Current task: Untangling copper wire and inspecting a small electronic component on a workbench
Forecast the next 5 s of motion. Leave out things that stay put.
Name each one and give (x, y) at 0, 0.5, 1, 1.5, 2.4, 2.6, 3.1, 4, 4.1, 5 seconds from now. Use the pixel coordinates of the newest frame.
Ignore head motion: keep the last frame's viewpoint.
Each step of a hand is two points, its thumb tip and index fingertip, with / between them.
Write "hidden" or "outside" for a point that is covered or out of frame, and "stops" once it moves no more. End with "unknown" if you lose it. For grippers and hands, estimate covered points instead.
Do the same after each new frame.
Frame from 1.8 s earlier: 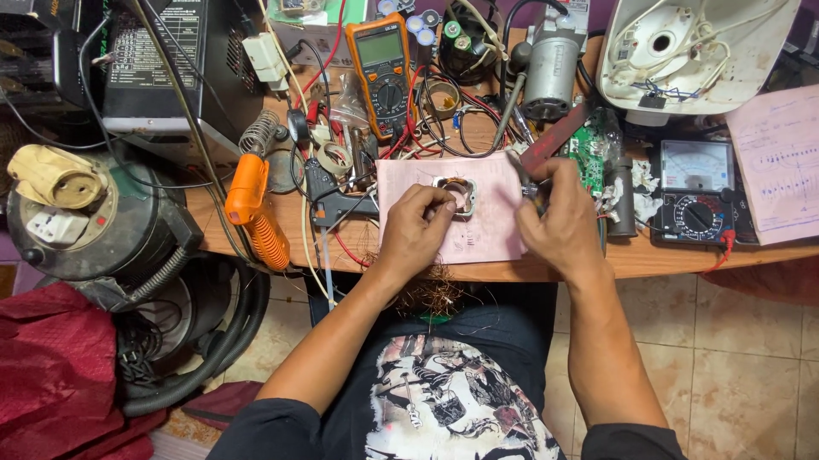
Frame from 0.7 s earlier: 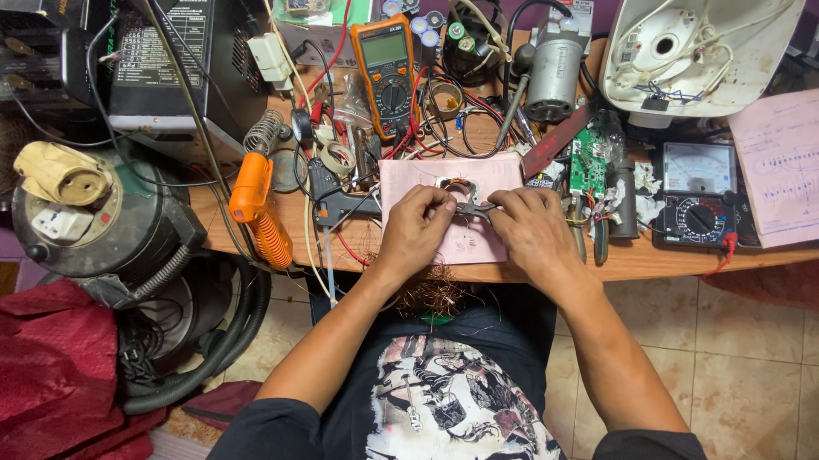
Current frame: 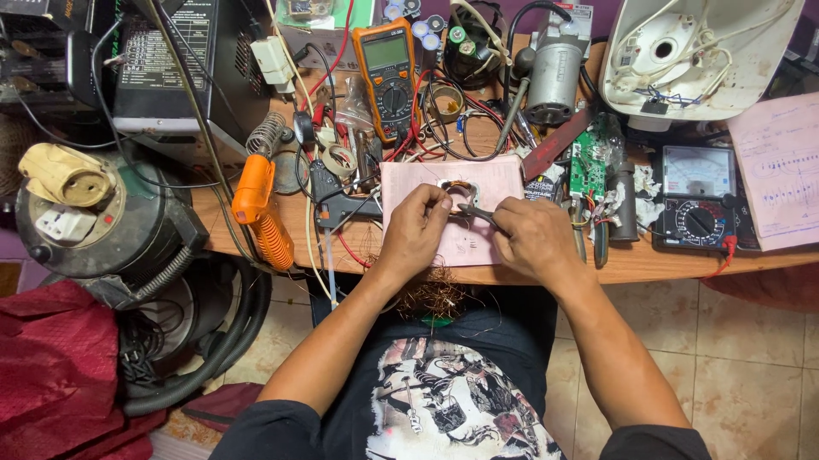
small metal motor stator with copper winding: (457, 198) (454, 200) (454, 200) (454, 198) (453, 205) (455, 211) (461, 202) (464, 192) (462, 191) (458, 216)
black-handled cutting pliers: (486, 217) (570, 145) (578, 158) stops
left hand: (443, 203)/(450, 205) (415, 192)/(379, 155) (414, 196)/(370, 146) (419, 192)/(387, 150) (436, 215)/(442, 173) (433, 219)/(439, 178) (455, 200)/(445, 182) (455, 211)/(453, 209) (455, 214)/(452, 211) (438, 210)/(441, 194)
right hand: (495, 227)/(507, 234) (546, 167)/(573, 146) (458, 222)/(452, 212) (470, 234)/(463, 221) (461, 226)/(472, 175) (479, 223)/(474, 191) (460, 228)/(463, 214) (470, 214)/(475, 214) (471, 212)/(474, 212) (478, 228)/(470, 218)

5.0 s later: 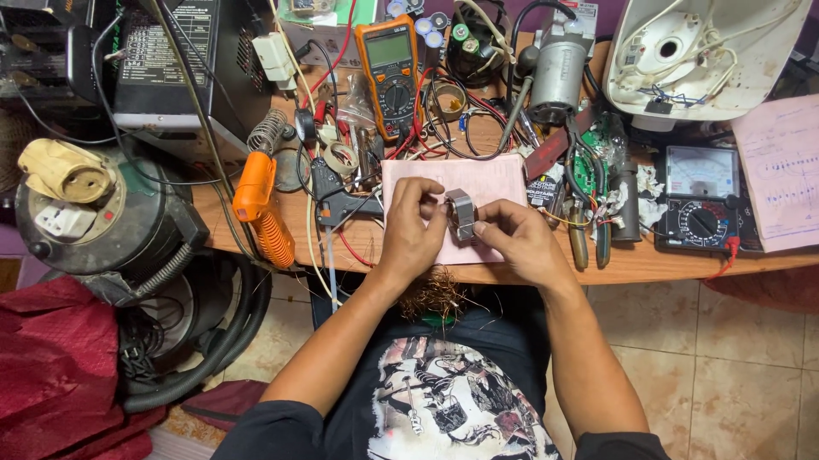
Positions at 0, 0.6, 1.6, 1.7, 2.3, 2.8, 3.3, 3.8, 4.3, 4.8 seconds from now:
small metal motor stator with copper winding: (459, 216) (463, 197) (471, 202) stops
tangled bundle of copper wire: (433, 296) (433, 296) (433, 296) (433, 296) (422, 294) (470, 278) (455, 256) (437, 273) (506, 330) (452, 268)
left hand: (440, 210)/(443, 194) (459, 218)/(454, 216) (441, 207)/(442, 173) (447, 204)/(454, 189) (441, 191)/(452, 180) (465, 301)/(426, 206) (440, 216)/(420, 171) (462, 274)/(468, 250) (414, 337)/(383, 356) (451, 267)/(449, 236)
right hand: (479, 228)/(472, 218) (470, 221)/(474, 218) (477, 226)/(489, 202) (465, 233)/(486, 220) (422, 299)/(429, 257) (485, 247)/(478, 244) (459, 273)/(458, 244) (475, 322)/(471, 215) (503, 274)/(502, 276) (520, 245)/(497, 206)

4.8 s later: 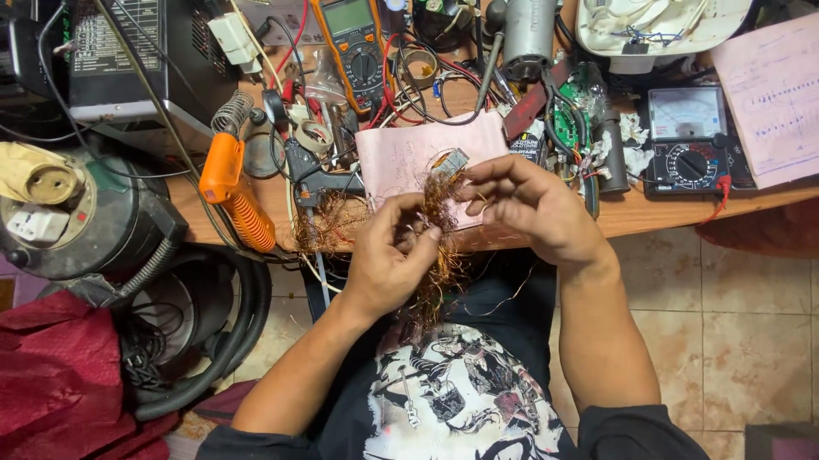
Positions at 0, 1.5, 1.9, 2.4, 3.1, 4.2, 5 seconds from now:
tangled bundle of copper wire: (429, 236) (285, 166) (302, 191) (368, 245) (330, 246) (452, 284) (460, 292)
left hand: (432, 239)/(428, 207) (262, 169)/(225, 135) (292, 181)/(251, 152) (406, 228)/(382, 165) (502, 286)/(475, 182) (437, 302)/(454, 278) (396, 212)/(407, 191)
right hand: (496, 205)/(472, 170) (487, 287)/(473, 203) (603, 213)/(600, 191) (631, 193)/(664, 166) (608, 204)/(621, 201) outside outside

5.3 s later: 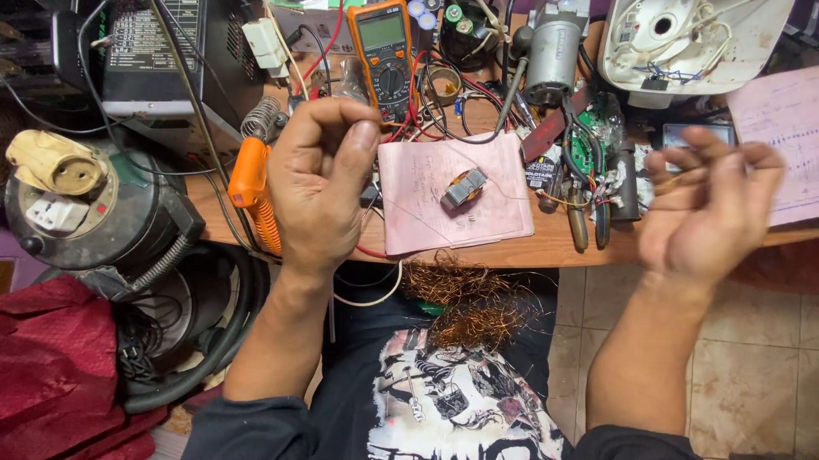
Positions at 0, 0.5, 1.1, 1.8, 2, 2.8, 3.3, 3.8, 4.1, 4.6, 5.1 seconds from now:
tangled bundle of copper wire: (467, 303) (468, 299) (460, 305) hidden hidden (532, 231) hidden hidden hidden hidden hidden
left hand: (366, 128)/(369, 119) (348, 19)/(346, 27) outside/(359, 31) outside/(425, 67) (601, 48)/(610, 54) (442, 217)/(444, 212) (440, 246)/(445, 243) (414, 220)/(411, 220) (482, 258)/(479, 257) (437, 188)/(406, 150) (336, 104)/(352, 103)
right hand: (718, 157)/(738, 157) (456, 330)/(436, 320) (480, 326)/(483, 323) (556, 238)/(578, 185) (503, 226)/(527, 161) unknown

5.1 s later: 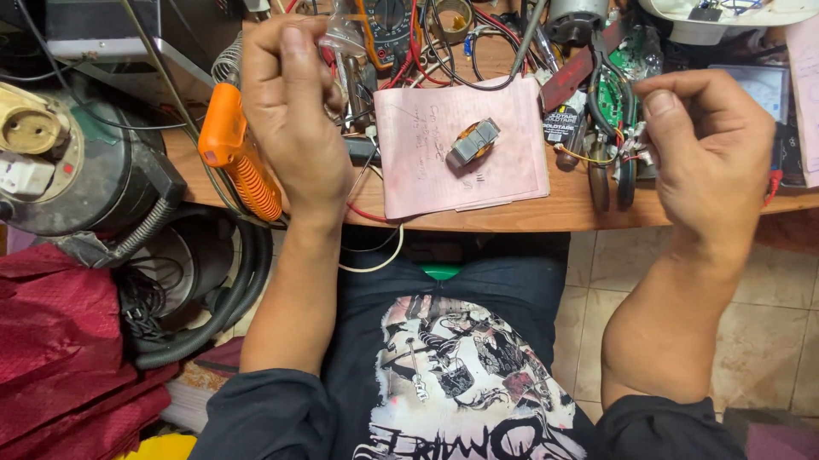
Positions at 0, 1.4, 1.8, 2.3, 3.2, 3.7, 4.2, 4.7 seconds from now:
tangled bundle of copper wire: hidden hidden hidden hidden hidden hidden (518, 239) (492, 261)
left hand: (312, 41)/(333, 41) (470, 214)/(481, 204) (473, 265)/(469, 267) (455, 251)/(441, 252) (467, 254)/(451, 253) (469, 261)/(450, 259) (517, 270)/(497, 258) unknown
right hand: (644, 94)/(634, 91) (538, 119)/(524, 113) (533, 117)/(520, 113) (511, 170)/(499, 160) (535, 328)/(526, 312) (528, 181)/(512, 174) (590, 101)/(577, 88) (554, 211)/(536, 189)

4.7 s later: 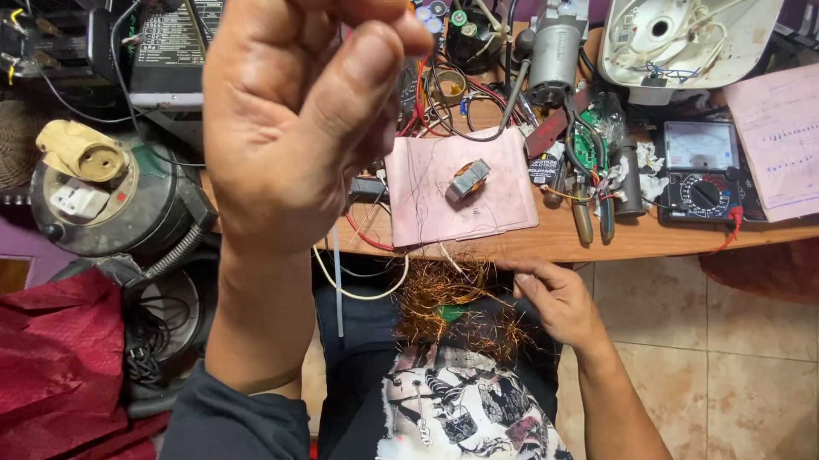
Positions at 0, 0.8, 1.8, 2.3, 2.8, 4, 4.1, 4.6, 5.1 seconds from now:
tangled bundle of copper wire: (457, 309) (509, 282) (479, 294) (428, 179) (447, 169) (430, 291) (431, 223) (425, 214) (439, 200)
left hand: (389, 46)/(391, 32) (357, 147)/(357, 144) (361, 66)/(358, 72) (414, 125)/(414, 117) (450, 119)/(455, 122) (433, 164)/(440, 162) (432, 147)/(438, 147) (440, 102)/(445, 99) (432, 65)/(442, 64)
right hand: (523, 275)/(507, 256) (636, 202)/(618, 202) (749, 163)/(768, 147) unknown

